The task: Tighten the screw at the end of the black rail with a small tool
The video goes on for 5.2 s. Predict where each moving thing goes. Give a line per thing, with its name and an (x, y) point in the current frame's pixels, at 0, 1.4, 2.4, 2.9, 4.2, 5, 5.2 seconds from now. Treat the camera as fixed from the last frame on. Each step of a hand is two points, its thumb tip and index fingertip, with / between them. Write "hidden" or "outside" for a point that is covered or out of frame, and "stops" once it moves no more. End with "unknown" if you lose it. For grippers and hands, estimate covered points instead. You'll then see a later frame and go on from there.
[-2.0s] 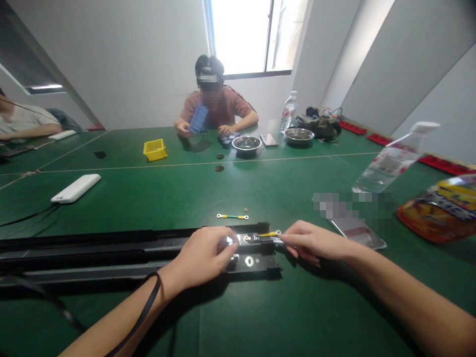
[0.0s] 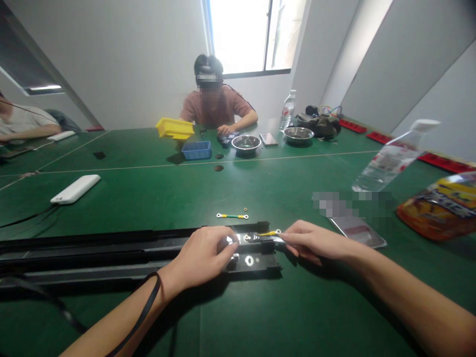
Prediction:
small silver wrench: (270, 239) (269, 238) (272, 233) (270, 228) (271, 232) (270, 239) (271, 239)
right hand: (277, 236)/(296, 257) (274, 236)/(287, 254) (279, 223)/(294, 242) (277, 217)/(287, 239) (276, 225)/(288, 244) (276, 236)/(293, 258) (277, 236)/(296, 257)

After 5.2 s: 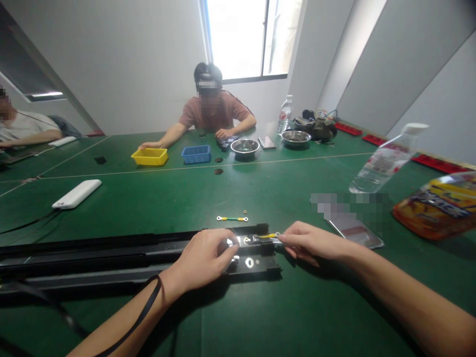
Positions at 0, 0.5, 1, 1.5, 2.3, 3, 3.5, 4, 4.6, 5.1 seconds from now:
small silver wrench: (270, 241) (271, 239) (270, 229) (268, 230) (267, 241) (270, 241) (270, 230) (269, 230) (268, 240) (270, 240)
right hand: (276, 237)/(295, 258) (278, 237)/(297, 255) (278, 217)/(289, 235) (274, 218)/(287, 238) (273, 240)/(287, 258) (275, 239)/(294, 257) (279, 219)/(287, 238) (275, 220)/(285, 239) (273, 239)/(287, 257) (276, 238)/(294, 257)

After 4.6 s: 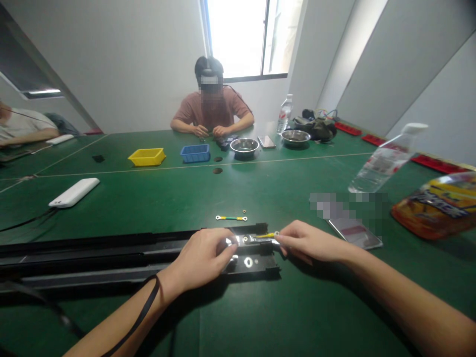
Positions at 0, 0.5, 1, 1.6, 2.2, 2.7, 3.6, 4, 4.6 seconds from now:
right hand: (272, 238)/(286, 256) (275, 238)/(293, 257) (276, 233)/(294, 251) (275, 220)/(285, 240) (273, 240)/(291, 258) (276, 239)/(296, 256) (275, 219)/(288, 238) (273, 223)/(282, 241) (274, 239)/(291, 257)

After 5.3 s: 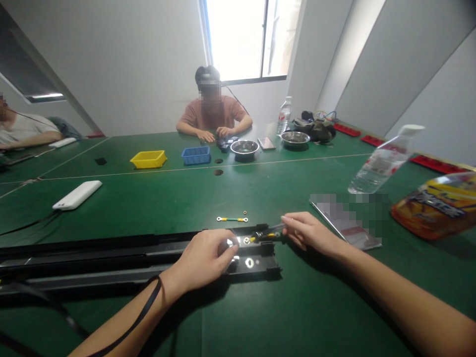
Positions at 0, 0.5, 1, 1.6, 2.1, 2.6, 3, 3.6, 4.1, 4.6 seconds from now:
small silver wrench: (271, 230) (267, 233) (268, 242) (270, 241) (270, 229) (266, 230) (265, 231) (267, 241) (270, 241) (270, 229)
right hand: (280, 218)/(288, 236) (274, 222)/(283, 240) (274, 240)/(288, 259) (277, 240)/(294, 257) (277, 215)/(288, 233) (273, 217)/(284, 236) (272, 217)/(284, 235) (272, 239)/(288, 256) (274, 240)/(294, 256) (276, 219)/(286, 236)

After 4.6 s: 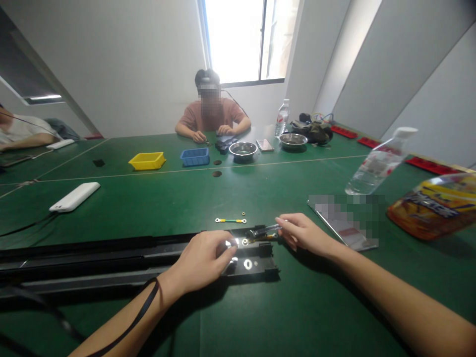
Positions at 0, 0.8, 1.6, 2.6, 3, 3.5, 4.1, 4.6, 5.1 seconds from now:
small silver wrench: (268, 230) (265, 237) (267, 242) (269, 239) (268, 238) (268, 238) (269, 238) stops
left hand: (234, 247)/(236, 250) (234, 247)/(236, 250) (233, 247)/(236, 250) (234, 247)/(235, 250) (233, 244)/(232, 249) (207, 240)/(198, 249) (205, 243)/(197, 255) stops
right hand: (274, 220)/(284, 237) (270, 231)/(282, 246) (271, 239)/(292, 256) (277, 238)/(297, 248) (277, 238)/(296, 247) (277, 238)/(296, 247) (277, 238)/(294, 246) (277, 238)/(295, 247) (276, 228)/(290, 239)

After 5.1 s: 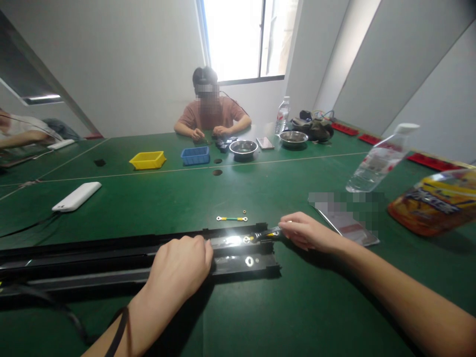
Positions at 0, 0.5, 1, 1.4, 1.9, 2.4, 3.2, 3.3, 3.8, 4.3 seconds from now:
right hand: (277, 226)/(292, 236) (274, 221)/(284, 235) (271, 230)/(283, 244) (273, 236)/(277, 254) (275, 238)/(282, 256) (276, 239)/(282, 256) (274, 216)/(285, 232) (272, 217)/(283, 232) (269, 221)/(281, 236) (272, 235)/(284, 254)

